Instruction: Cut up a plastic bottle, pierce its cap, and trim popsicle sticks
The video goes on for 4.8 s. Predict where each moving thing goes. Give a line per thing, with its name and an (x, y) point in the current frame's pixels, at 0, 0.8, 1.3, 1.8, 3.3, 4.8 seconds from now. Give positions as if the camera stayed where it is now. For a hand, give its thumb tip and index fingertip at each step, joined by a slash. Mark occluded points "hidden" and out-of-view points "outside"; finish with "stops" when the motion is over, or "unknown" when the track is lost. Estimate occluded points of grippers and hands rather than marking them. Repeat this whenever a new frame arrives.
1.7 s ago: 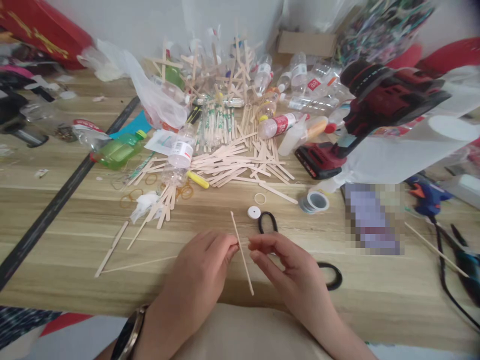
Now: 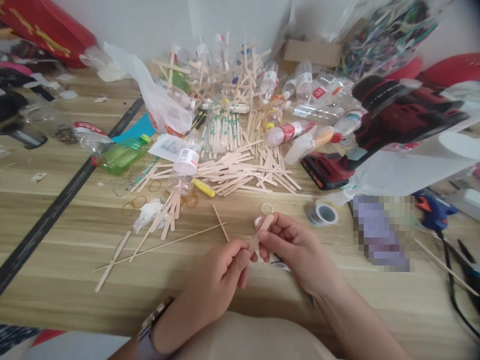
flat popsicle stick: (260, 234) (278, 269) (262, 256) (272, 262) (258, 260) (261, 261)
black-handled scissors: (294, 272) (294, 272) (299, 271) (315, 279) (291, 248) (277, 241)
left hand: (249, 247)/(252, 269) (267, 274)/(261, 298) (248, 265)/(248, 285) (249, 266)/(262, 270) (254, 295)/(259, 271) (259, 306)/(261, 285)
right hand: (257, 231)/(258, 235) (282, 261)/(274, 269) (293, 267)/(291, 258) (307, 278)/(305, 273) (271, 255)/(272, 249) (283, 247)/(269, 251)

